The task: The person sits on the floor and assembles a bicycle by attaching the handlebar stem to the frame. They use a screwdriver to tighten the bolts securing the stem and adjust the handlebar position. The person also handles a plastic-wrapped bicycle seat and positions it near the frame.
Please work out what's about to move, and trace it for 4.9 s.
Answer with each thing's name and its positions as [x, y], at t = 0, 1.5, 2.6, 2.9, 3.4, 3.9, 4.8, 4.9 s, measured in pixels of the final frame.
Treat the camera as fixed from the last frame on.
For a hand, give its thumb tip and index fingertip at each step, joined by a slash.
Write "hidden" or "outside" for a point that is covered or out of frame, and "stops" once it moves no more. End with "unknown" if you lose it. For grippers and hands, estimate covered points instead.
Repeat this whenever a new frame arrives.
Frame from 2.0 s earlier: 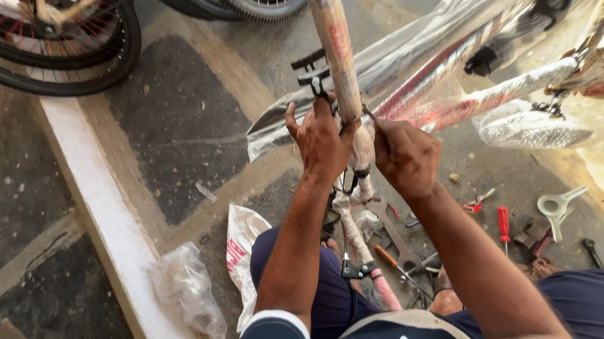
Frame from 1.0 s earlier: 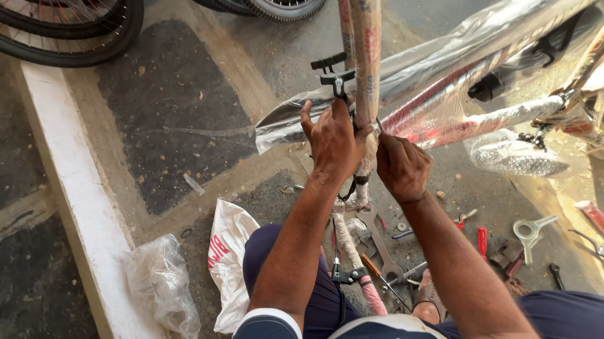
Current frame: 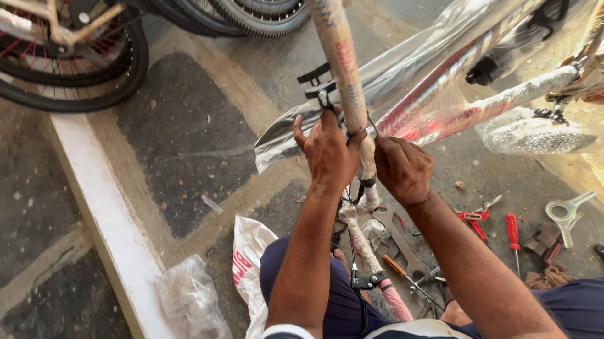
small metal wrench: [373, 125] [373, 122] [380, 133] [389, 130] [380, 125] [400, 132] [372, 117] [375, 120]
left hand: [362, 134]/[341, 110] [359, 133]/[336, 110] [362, 127]/[338, 113] [364, 126]/[340, 111] [366, 130]/[341, 114] [366, 131]/[339, 112] [347, 150]/[333, 106] [353, 148]/[335, 107]
right hand: [378, 144]/[381, 141] [381, 140]/[381, 130] [389, 145]/[391, 138] [399, 146]/[402, 139] [384, 138]/[385, 130] [412, 142]/[407, 133] [377, 133]/[372, 126] [378, 129]/[373, 123]

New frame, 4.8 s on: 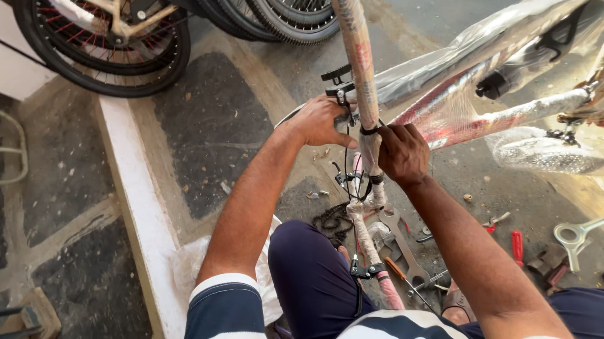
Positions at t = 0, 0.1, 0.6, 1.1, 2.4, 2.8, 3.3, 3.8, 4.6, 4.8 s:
small metal wrench: [382, 124] [386, 128] [388, 132] [392, 117] [394, 112] [394, 137] [394, 128] [392, 137] [396, 133] [392, 138]
left hand: [356, 152]/[348, 113] [362, 151]/[350, 113] [359, 136]/[342, 130] [365, 139]/[355, 136] [367, 143]/[354, 141] [365, 141]/[353, 137] [364, 140]/[353, 136] [364, 139]/[351, 137] [360, 141]/[352, 136] [362, 144]/[351, 138]
right hand: [386, 139]/[382, 133] [388, 136]/[383, 130] [397, 147]/[400, 141] [395, 119]/[404, 130] [394, 115]/[401, 125] [401, 152]/[400, 141] [400, 128]/[403, 139] [398, 157]/[399, 142] [404, 138]/[401, 136] [397, 154]/[397, 143]

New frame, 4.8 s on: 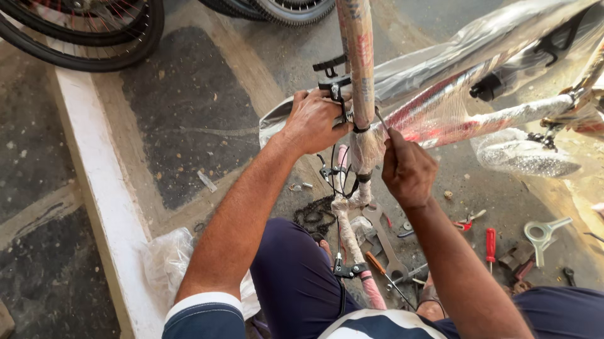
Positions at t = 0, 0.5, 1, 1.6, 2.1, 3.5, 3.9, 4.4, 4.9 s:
small metal wrench: [382, 121] [382, 120] [385, 98] [377, 120] [381, 127] hidden [377, 124] [384, 114] hidden
right hand: [387, 138]/[388, 127] [389, 138]/[389, 125] [386, 99]/[386, 107] [379, 133]/[379, 123] [387, 143]/[388, 133] [379, 106]/[381, 112] [381, 137]/[381, 128] [387, 118]/[385, 116] [384, 106]/[385, 109]

